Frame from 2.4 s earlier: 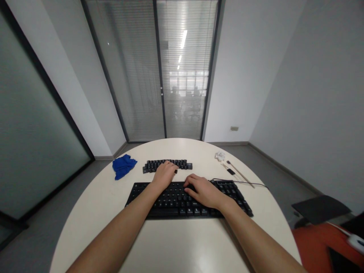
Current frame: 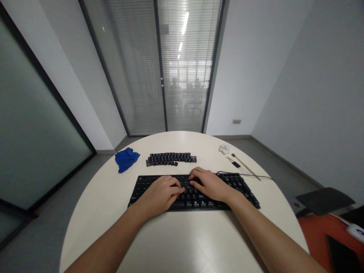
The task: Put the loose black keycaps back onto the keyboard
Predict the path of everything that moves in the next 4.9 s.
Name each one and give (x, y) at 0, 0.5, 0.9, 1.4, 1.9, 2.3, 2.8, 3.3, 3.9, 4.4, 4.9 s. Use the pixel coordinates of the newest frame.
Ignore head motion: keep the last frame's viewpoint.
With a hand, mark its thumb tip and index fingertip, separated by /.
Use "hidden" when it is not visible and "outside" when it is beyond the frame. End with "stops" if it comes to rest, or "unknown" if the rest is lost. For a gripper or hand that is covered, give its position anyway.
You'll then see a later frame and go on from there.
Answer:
black keyboard: (193, 192) (193, 192) (193, 192) (193, 192) (199, 191) (202, 190) (203, 191) (204, 195) (213, 202) stops
black keycap: (176, 164) (176, 164) (176, 164) (176, 164) (176, 164) (176, 164) (181, 165) (178, 183) (186, 188) (190, 198) (195, 201)
left hand: (179, 193)/(185, 193) (180, 197)/(183, 197) (178, 198)/(184, 196) (182, 200)/(185, 197) (173, 180)/(176, 177) (174, 166)/(178, 162) (179, 166)/(182, 163) (175, 187)/(180, 184) (183, 190)/(188, 187) (188, 201)/(191, 197) (193, 203)/(195, 200)
right hand: (192, 182)/(190, 181) (192, 182)/(190, 181) (191, 181)/(190, 181) (184, 190)/(179, 180) (191, 185)/(186, 181) (196, 183)/(190, 180) (197, 182)/(191, 180) (195, 187)/(192, 184) (203, 191)/(200, 188) (200, 190)/(199, 189) (199, 191)/(198, 190)

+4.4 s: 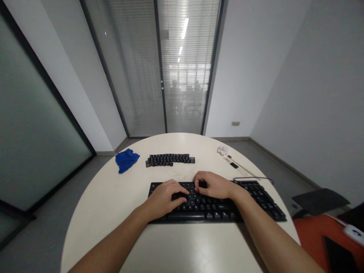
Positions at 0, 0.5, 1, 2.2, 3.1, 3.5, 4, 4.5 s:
black keycap: (188, 196) (192, 199) (191, 202) (185, 188) (185, 188) (187, 191) hidden hidden
left hand: (186, 200)/(189, 196) (191, 201)/(193, 199) (193, 218)/(195, 205) (183, 215)/(189, 194) (185, 211)/(188, 195) (184, 201)/(188, 193) (167, 169)/(171, 166) (171, 165)/(175, 165)
right hand: (197, 189)/(196, 189) (196, 190)/(196, 189) (200, 212)/(191, 188) (189, 188)/(186, 186) (190, 190)/(185, 185) (190, 190)/(185, 185) (188, 190)/(187, 182) (187, 191)/(184, 178)

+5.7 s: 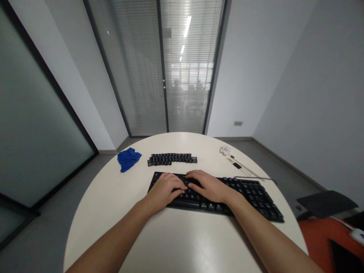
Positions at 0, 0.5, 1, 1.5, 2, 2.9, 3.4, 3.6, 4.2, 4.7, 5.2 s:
black keycap: (169, 163) (169, 163) (169, 163) (169, 163) (169, 163) (169, 163) (175, 169) (176, 168) (180, 182) (180, 183) (181, 187)
left hand: (184, 192)/(187, 191) (184, 194)/(187, 192) (182, 196)/(185, 196) (182, 195)/(185, 197) (181, 192)/(184, 194) (175, 174)/(173, 169) (176, 173)/(177, 175) (176, 172)/(178, 174) (179, 187)/(179, 189) (178, 187)/(180, 184) (180, 189)/(182, 187)

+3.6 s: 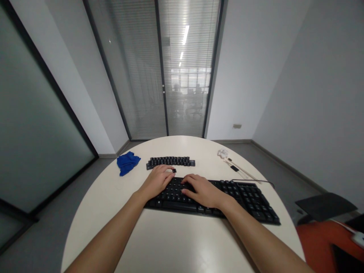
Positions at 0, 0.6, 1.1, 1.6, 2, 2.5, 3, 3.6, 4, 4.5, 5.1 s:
black keycap: (173, 171) (177, 185) (178, 186) (179, 190) (179, 190) (178, 191) (178, 192) (177, 193) (177, 193) (177, 193) hidden
left hand: (174, 175)/(176, 177) (177, 190)/(177, 192) (176, 190)/(178, 187) (177, 192)/(180, 190) (177, 192)/(180, 190) (177, 193)/(179, 193) (176, 192)/(179, 192) (176, 196)/(178, 198) (175, 197)/(176, 200) (177, 198)/(177, 200) (168, 180)/(167, 167)

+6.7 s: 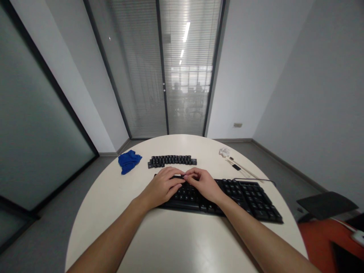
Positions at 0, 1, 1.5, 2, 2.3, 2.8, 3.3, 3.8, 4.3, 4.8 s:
black keycap: (183, 176) (176, 190) (173, 191) (173, 193) hidden hidden hidden hidden hidden hidden
black keycap: (163, 165) (163, 165) (163, 165) (163, 165) (163, 165) (163, 165) (163, 165) (163, 167) (165, 169) (177, 177)
left hand: (180, 185)/(187, 183) (175, 191)/(176, 191) (172, 191)/(173, 192) (161, 171)/(164, 170) (160, 170)/(163, 166) (163, 173)/(166, 171) (163, 174)/(166, 170) (164, 173)/(167, 172) (165, 172)/(168, 175) (172, 176)/(179, 183)
right hand: (184, 176)/(184, 176) (179, 191)/(176, 190) (177, 192)/(173, 190) (177, 192)/(174, 192) (177, 191)/(175, 191) (177, 190)/(175, 190) (176, 190)/(174, 191) (176, 196)/(172, 196) (179, 196)/(174, 196) (182, 183)/(178, 175)

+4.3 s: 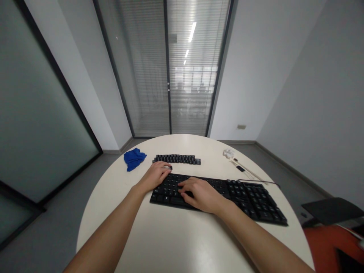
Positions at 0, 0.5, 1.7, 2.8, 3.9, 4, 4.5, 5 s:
black keycap: (170, 168) (183, 176) (174, 189) hidden hidden hidden hidden hidden
black keycap: (164, 164) (164, 164) (164, 164) (164, 164) (169, 169) (170, 169) (170, 172) (172, 185)
left hand: (170, 171)/(173, 173) (178, 175)/(184, 182) (169, 181)/(171, 176) (163, 167)/(167, 161) (169, 170)/(170, 170) (170, 171)/(170, 170) (170, 173)/(172, 169) (169, 187)/(172, 185)
right hand: (184, 195)/(179, 194) (187, 182)/(183, 174) (177, 188)/(176, 186) (174, 198)/(171, 191) (177, 213)/(172, 198) (177, 213)/(173, 199) (176, 207)/(172, 193) (176, 205)/(173, 190)

